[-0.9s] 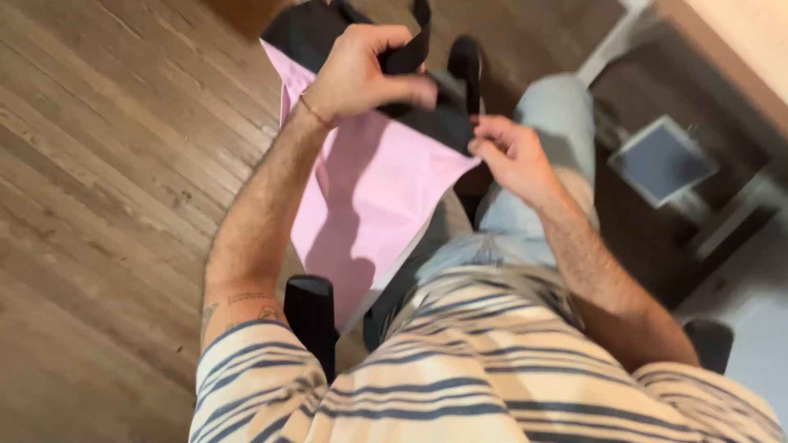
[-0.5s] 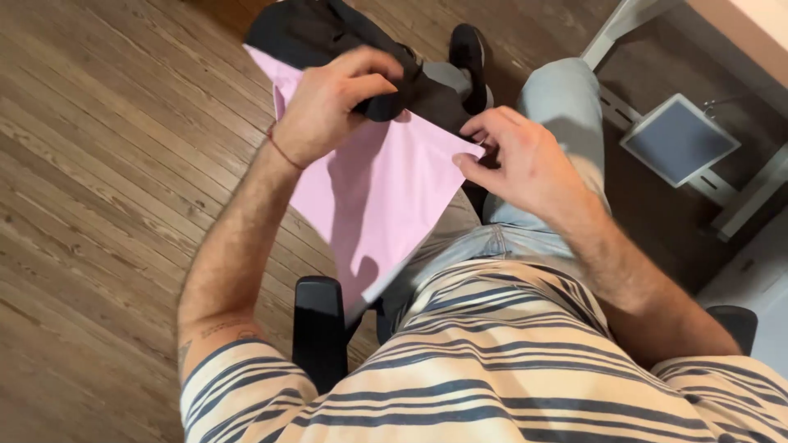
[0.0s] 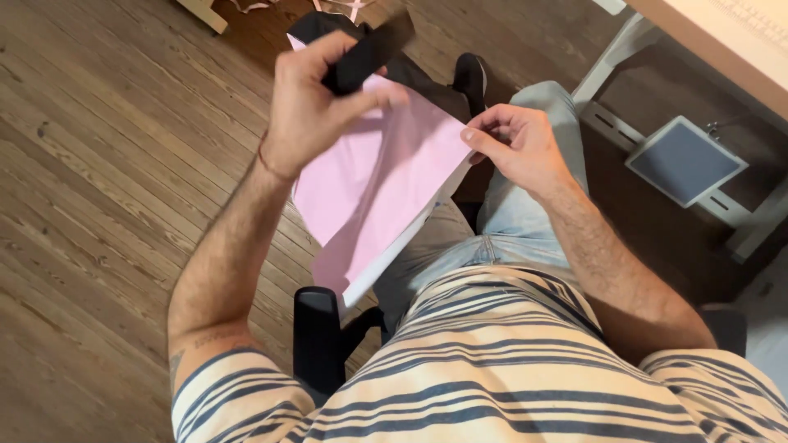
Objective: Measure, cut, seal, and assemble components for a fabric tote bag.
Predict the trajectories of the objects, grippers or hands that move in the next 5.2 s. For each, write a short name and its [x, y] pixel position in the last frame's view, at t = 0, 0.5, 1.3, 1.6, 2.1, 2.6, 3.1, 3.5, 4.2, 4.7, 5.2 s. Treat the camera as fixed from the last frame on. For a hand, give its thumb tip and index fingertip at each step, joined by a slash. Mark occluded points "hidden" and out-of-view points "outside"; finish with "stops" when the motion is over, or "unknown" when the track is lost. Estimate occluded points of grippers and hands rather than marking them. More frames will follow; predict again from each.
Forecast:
pink and black fabric tote bag: [376, 148] [374, 126] [370, 135] [373, 142] [372, 135] [389, 123] [388, 130] [396, 130] [402, 119] [398, 114] [394, 117]
black webbing strap: [367, 55] [427, 149] [256, 176] [182, 201] [451, 165] [469, 150] [461, 151] [441, 169] [424, 175] [428, 163] [438, 157]
left hand: [397, 91]/[386, 78] [438, 152]/[427, 147] [209, 196]/[225, 181] [129, 253]/[121, 220] [463, 133]/[444, 129] [474, 132]/[461, 122] [466, 131]/[468, 116] [461, 124]/[458, 106] [460, 121]/[471, 109] [476, 124]/[480, 108] [463, 132]/[470, 117]
right hand: [467, 134]/[467, 132] [467, 140]/[464, 133] [466, 141]/[463, 134] [483, 126]/[481, 121] [488, 136]/[487, 128] [489, 149]/[489, 127] [486, 147]/[488, 131] [480, 134]/[485, 130] [487, 128]/[498, 109] [488, 127]/[496, 118] [484, 139]/[495, 127]

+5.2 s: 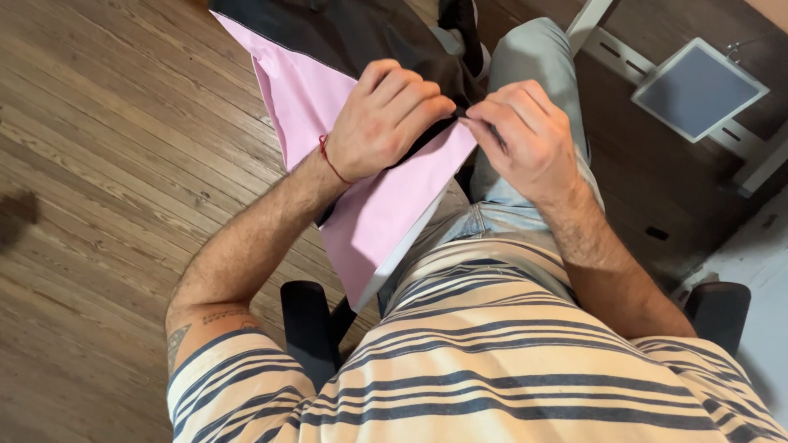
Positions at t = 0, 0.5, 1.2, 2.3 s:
pink and black fabric tote bag: [357, 108] [361, 122] [359, 128] [381, 112]
black webbing strap: [412, 150] [461, 151] [453, 159] [449, 161]
left hand: [439, 118]/[446, 101] [438, 148]/[443, 138] [419, 163]/[442, 139] [452, 149]/[471, 137]
right hand: [465, 123]/[477, 111] [470, 160]/[476, 154] [464, 170]/[468, 157] [487, 151]/[499, 145]

